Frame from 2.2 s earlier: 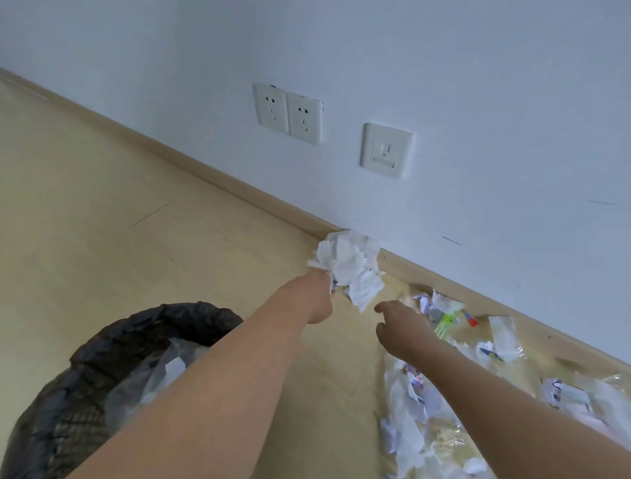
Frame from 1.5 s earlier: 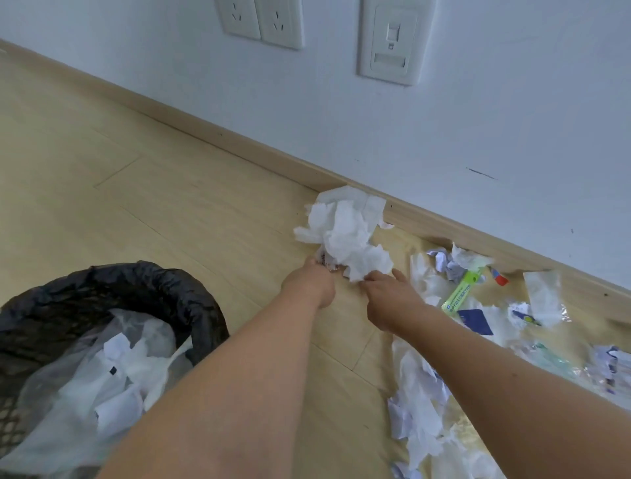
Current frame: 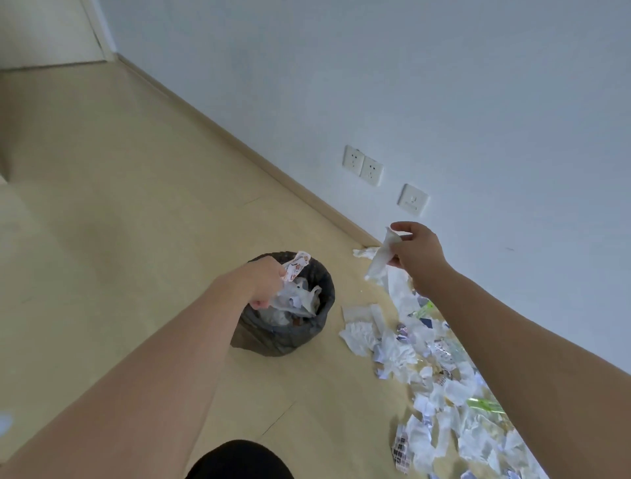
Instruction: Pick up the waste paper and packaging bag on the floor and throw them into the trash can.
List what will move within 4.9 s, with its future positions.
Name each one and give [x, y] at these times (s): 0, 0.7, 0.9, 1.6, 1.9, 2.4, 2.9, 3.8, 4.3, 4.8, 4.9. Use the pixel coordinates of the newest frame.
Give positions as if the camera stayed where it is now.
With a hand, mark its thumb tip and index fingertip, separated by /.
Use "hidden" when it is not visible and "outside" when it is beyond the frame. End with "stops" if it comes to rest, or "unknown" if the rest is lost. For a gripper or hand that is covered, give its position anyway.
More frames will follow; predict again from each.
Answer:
red printed wrapper: [296, 265] [266, 284] [267, 286] [260, 293] stops
large white tissue: [383, 255] [287, 267] [283, 279] [288, 286] [288, 286] [288, 286] [288, 286] [288, 286] [288, 286] [288, 286] hidden
crumpled white tissue: [359, 337] [359, 337] [359, 337] [359, 337] [359, 337] [358, 342] [351, 334] [346, 324] [299, 273] [266, 263] [271, 271]
flat thin tissue sheet: [363, 314] [363, 314] [363, 314] [363, 314] [363, 314] [363, 314] [355, 317] [393, 286] [385, 269] [295, 258] [292, 262]
left hand: [263, 290]/[286, 278] [244, 300]/[249, 305] [252, 297]/[254, 301] [296, 289]/[306, 292] [355, 297]/[362, 297] [352, 344]/[349, 340] [341, 335]/[338, 343] [339, 313]/[338, 314] [291, 260]/[295, 264] [262, 252]/[263, 257] [267, 259]/[268, 264]
right hand: [397, 248]/[391, 229] [302, 258]/[293, 248] [300, 269]/[291, 266] [370, 318]/[362, 309] [397, 345]/[394, 334] [378, 315]/[384, 315] [372, 328]/[376, 325] [410, 293]/[408, 295] [405, 268]/[393, 254] [320, 259]/[310, 248] [315, 264]/[307, 252]

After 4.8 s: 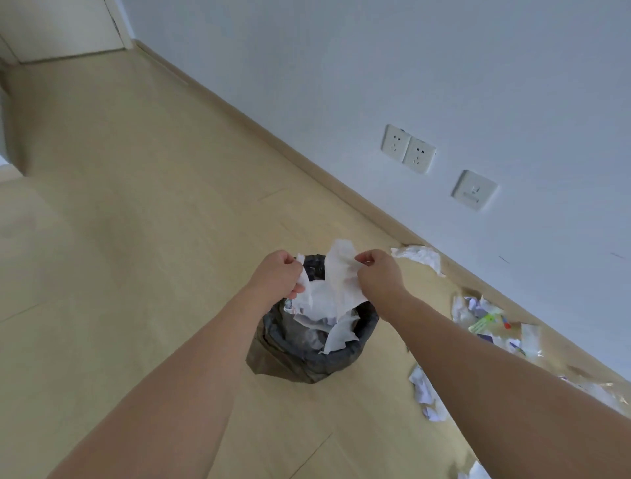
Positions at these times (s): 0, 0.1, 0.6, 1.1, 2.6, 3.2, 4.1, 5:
crumpled white tissue: [301, 277] [306, 285] [301, 299] hidden hidden hidden hidden hidden
flat thin tissue sheet: [343, 277] [335, 278] [320, 299] [330, 302] hidden hidden hidden hidden
long wrinkled white tissue: [420, 256] [420, 256] [420, 256] [420, 256] [420, 256] [412, 260] [375, 264] [284, 300]
tiny paper strip: [404, 345] [404, 345] [404, 345] [404, 345] [418, 312] [420, 310] [421, 300] hidden
left hand: [296, 264]/[298, 270] [301, 271]/[303, 277] [299, 320]/[303, 314] [390, 298]/[397, 298] [401, 276]/[402, 268] [419, 266]/[415, 266] [379, 264]/[374, 265] [340, 285]/[337, 288]
right hand: [371, 273]/[357, 258] [362, 277]/[351, 261] [338, 301]/[335, 308] [426, 328]/[423, 317] [425, 312]/[425, 316] [427, 310]/[426, 313] [425, 298]/[423, 303] [415, 301]/[407, 296]

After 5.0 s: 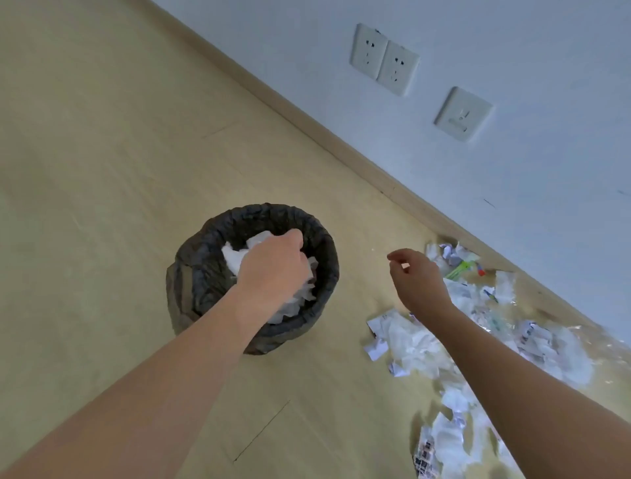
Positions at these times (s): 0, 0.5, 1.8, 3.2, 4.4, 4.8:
small folded bluish paper: [376, 349] [381, 354] [263, 246] hidden hidden hidden
soft white tissue piece: [406, 338] [404, 339] [295, 257] [278, 263] hidden hidden
white square packet: [381, 323] [381, 323] hidden [379, 331] [237, 248] [249, 257]
torn white tissue: hidden hidden hidden [409, 352] [318, 242] [283, 247]
left hand: [299, 244]/[297, 247] [395, 341]/[393, 344] [248, 239]/[249, 246] [382, 338]/[374, 333] [203, 271]/[195, 287] [217, 271]/[223, 275]
right hand: [397, 261]/[387, 255] [428, 343]/[430, 332] [318, 245]/[310, 253] [444, 350]/[444, 351] [334, 250]/[330, 253] [323, 260]/[325, 260]

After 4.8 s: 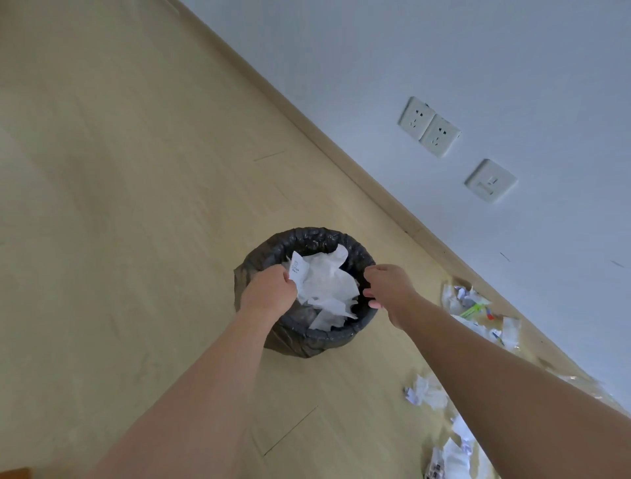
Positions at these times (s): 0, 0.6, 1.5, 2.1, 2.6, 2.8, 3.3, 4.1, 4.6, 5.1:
small crumpled bluish paper: [411, 395] [411, 395] [408, 398] [439, 385] [369, 274] [324, 280] hidden hidden hidden hidden
small white tissue scrap: hidden hidden [465, 415] [543, 383] [481, 307] [393, 283] hidden hidden hidden hidden
pointed white tissue scrap: hidden hidden [380, 406] [390, 430] [390, 430] [390, 430] [390, 430] [381, 433] [392, 377] [338, 257]
grid-printed wrapper with tissue: [436, 464] [436, 464] [436, 464] [436, 464] [436, 464] [436, 464] [436, 464] outside [454, 431] [414, 300]
left hand: [285, 278]/[287, 282] [433, 333]/[429, 327] [410, 403]/[415, 399] [439, 380]/[447, 376] [362, 274]/[372, 275] [313, 273]/[322, 275] [325, 285]/[333, 288] [395, 448]/[391, 438] [417, 382]/[411, 381] [341, 260]/[350, 258]
right hand: [375, 280]/[372, 280] [509, 399]/[502, 394] [478, 425]/[466, 417] [550, 396]/[547, 396] [495, 305]/[489, 305] [409, 279]/[400, 277] [423, 319]/[411, 315] [441, 464]/[439, 459] [460, 421]/[456, 432] [433, 293]/[434, 281]

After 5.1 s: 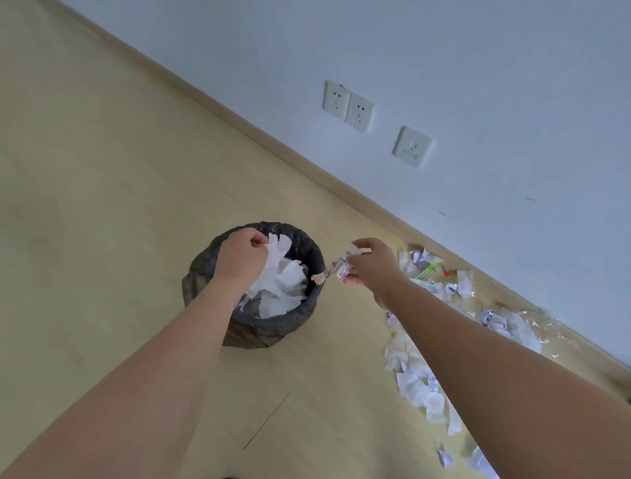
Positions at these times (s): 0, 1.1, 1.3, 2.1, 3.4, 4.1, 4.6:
grid-printed wrapper with tissue: [337, 267] [268, 268] stops
small bluish paper scrap: [446, 457] [446, 457] [438, 444] [413, 360] hidden hidden hidden
thin white tissue piece: [424, 353] [424, 353] [423, 364] [388, 309] [269, 246] stops
folded bluish paper scrap: hidden hidden hidden hidden [411, 361] [412, 362] [350, 265]
crumpled white paper scrap: hidden hidden hidden hidden [430, 391] [437, 383] [393, 296]
left hand: [259, 245]/[268, 242] [400, 348]/[405, 344] [412, 391]/[414, 374] [379, 308]/[381, 312] [395, 347]/[395, 344] [398, 357]/[399, 363] [339, 257]/[335, 264]
right hand: [350, 257]/[351, 246] [460, 388]/[458, 383] [447, 442]/[453, 439] [426, 361]/[419, 358] [433, 383]/[436, 384] [435, 404]/[436, 402] [404, 305]/[393, 304]

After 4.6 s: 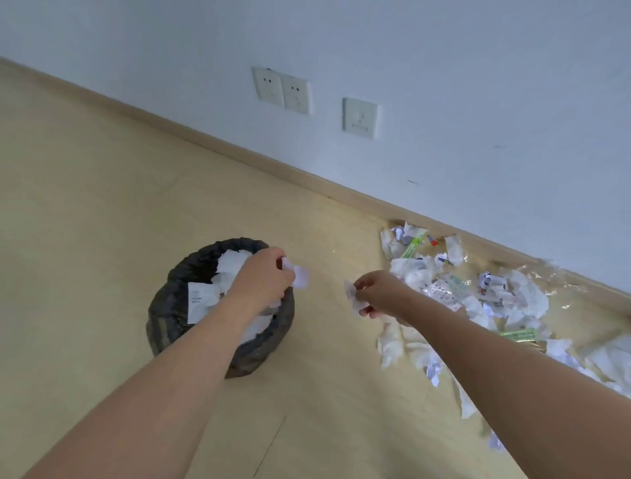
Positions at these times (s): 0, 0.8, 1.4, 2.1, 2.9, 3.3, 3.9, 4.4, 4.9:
narrow white tissue piece: [389, 345] [389, 345] [380, 332] [357, 299] [199, 286] hidden hidden hidden hidden
crumpled bluish paper piece: [433, 368] [433, 368] [419, 358] [418, 351] [232, 276] hidden hidden hidden hidden
tiny white tissue scrap: hidden hidden hidden [379, 364] [379, 364] [379, 364] [387, 368] [342, 298] hidden
thin torn tissue strip: hidden hidden hidden hidden hidden [394, 345] [412, 350] [407, 335] [268, 267]
left hand: [284, 267]/[281, 276] [320, 285]/[326, 282] [380, 343]/[379, 337] [352, 305]/[356, 312] [192, 289]/[193, 287] [280, 272]/[286, 268] [385, 365]/[383, 359] [334, 296]/[335, 300] [207, 286]/[211, 291]
right hand: [368, 303]/[356, 304] [403, 314]/[399, 320] [424, 359]/[425, 360] [435, 346]/[434, 348] [230, 279]/[229, 264] [372, 294]/[364, 293] [416, 355]/[415, 351] [397, 325]/[399, 331] [274, 251]/[269, 254]

